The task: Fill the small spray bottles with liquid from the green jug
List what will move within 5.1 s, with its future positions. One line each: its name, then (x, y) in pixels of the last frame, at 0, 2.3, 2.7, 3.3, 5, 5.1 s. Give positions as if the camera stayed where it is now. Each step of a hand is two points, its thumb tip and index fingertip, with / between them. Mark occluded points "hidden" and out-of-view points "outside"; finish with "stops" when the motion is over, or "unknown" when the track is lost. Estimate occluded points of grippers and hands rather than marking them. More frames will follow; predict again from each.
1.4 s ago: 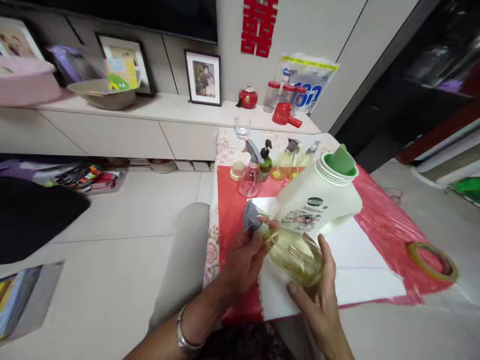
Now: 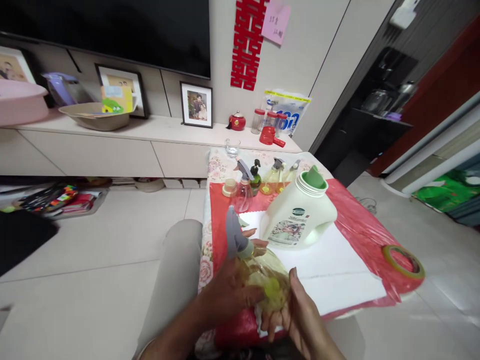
yellow spray bottle: (263, 276) (268, 195) (267, 199) stops
left hand: (264, 289)/(262, 244) (273, 217)/(265, 198) (267, 250)/(264, 232) (252, 251)/(250, 277) unknown
right hand: (288, 271)/(262, 280) (366, 253)/(384, 242) unknown

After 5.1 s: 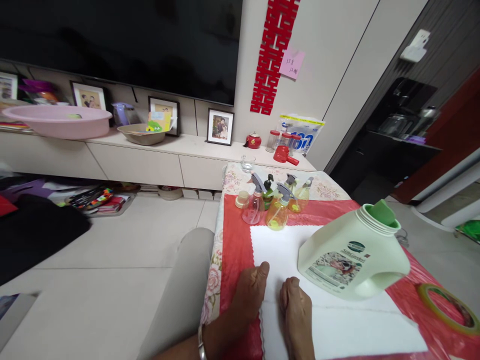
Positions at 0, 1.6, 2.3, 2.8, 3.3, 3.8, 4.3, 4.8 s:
pink translucent bottle: (253, 208) (258, 212) (288, 296) (294, 297) (308, 304) (294, 276) (289, 259) (288, 258)
grey spray head with pink collar: (257, 183) (259, 185) (277, 232) (251, 208) (254, 216) (248, 209) stops
pale green detergent jug: (353, 255) (353, 255) (353, 255) (353, 255) (353, 255) (353, 255) (353, 255) (370, 265)
left hand: (268, 259)/(259, 284) (267, 224)/(252, 200) (282, 250)/(291, 240) (261, 220)/(256, 215) (261, 219)/(257, 223) (300, 286)/(288, 249) (293, 269)/(288, 235) (294, 275)/(282, 236)
right hand: (291, 278)/(289, 303) (285, 281)/(280, 281) (314, 310)/(290, 277) (296, 314)/(311, 282) (308, 319)/(326, 294) (316, 308)/(323, 282) (380, 283)/(398, 272) unknown

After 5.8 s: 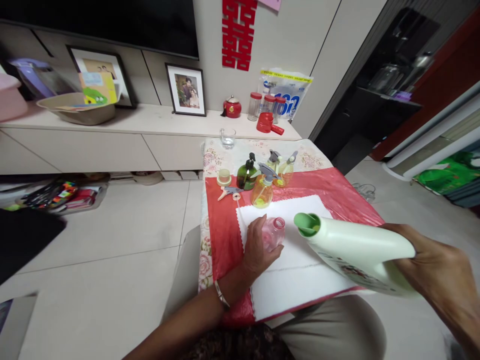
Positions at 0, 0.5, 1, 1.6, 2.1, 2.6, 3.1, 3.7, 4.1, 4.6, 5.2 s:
pale green detergent jug: (358, 252) (349, 250) (350, 249) (350, 245) stops
right hand: (394, 250)/(380, 231) (385, 243)/(372, 228) (387, 242)/(372, 228) (385, 238)/(372, 224) (387, 242)/(374, 226) (396, 246)/(379, 227) (399, 245)/(382, 227) (395, 242)/(379, 224) (391, 239)/(381, 227) (392, 240)/(383, 227) (394, 241)/(385, 228)

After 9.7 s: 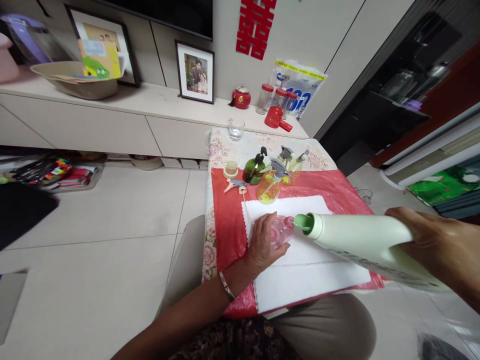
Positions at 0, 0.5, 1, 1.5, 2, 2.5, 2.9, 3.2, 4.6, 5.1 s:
pale green detergent jug: (362, 246) (362, 246) (363, 246) (363, 245) (362, 246) (363, 246) (363, 246) (363, 246) (362, 243) (377, 208)
right hand: (404, 245)/(398, 233) (401, 244)/(393, 230) (401, 245)/(395, 232) (402, 245)/(395, 230) (400, 245)/(393, 229) (401, 247)/(392, 228) (402, 248)/(393, 230) (402, 245)/(394, 228) (397, 238)/(383, 220) (399, 215)/(401, 214)

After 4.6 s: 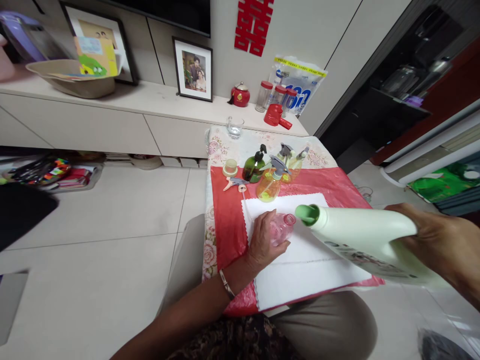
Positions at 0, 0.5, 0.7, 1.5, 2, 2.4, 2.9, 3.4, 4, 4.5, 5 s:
grey spray head with pink collar: (235, 183) (235, 183) (235, 183) (235, 183) (237, 184) (234, 181) (238, 187) (251, 163) (284, 200) (288, 203) (289, 203)
pale green detergent jug: (364, 240) (377, 204) (352, 205) (336, 207) (340, 213) stops
left hand: (284, 240)/(274, 212) (285, 241)/(270, 210) (284, 241)/(270, 210) (283, 237)/(275, 211) (241, 193)/(243, 189) (246, 190)/(247, 187) (244, 189)/(238, 189) (284, 188)/(269, 172) (297, 219)/(290, 205) (297, 222)/(296, 211) (295, 220)/(296, 208)
right hand: (399, 235)/(384, 217) (400, 212)/(403, 211) (371, 214)/(374, 212) (347, 227)/(357, 221) (329, 246)/(330, 239) (318, 244)/(317, 237) (305, 248)/(306, 237) (281, 245)/(291, 226) (283, 243)/(292, 223) (286, 234)/(291, 217) (273, 237)/(290, 214)

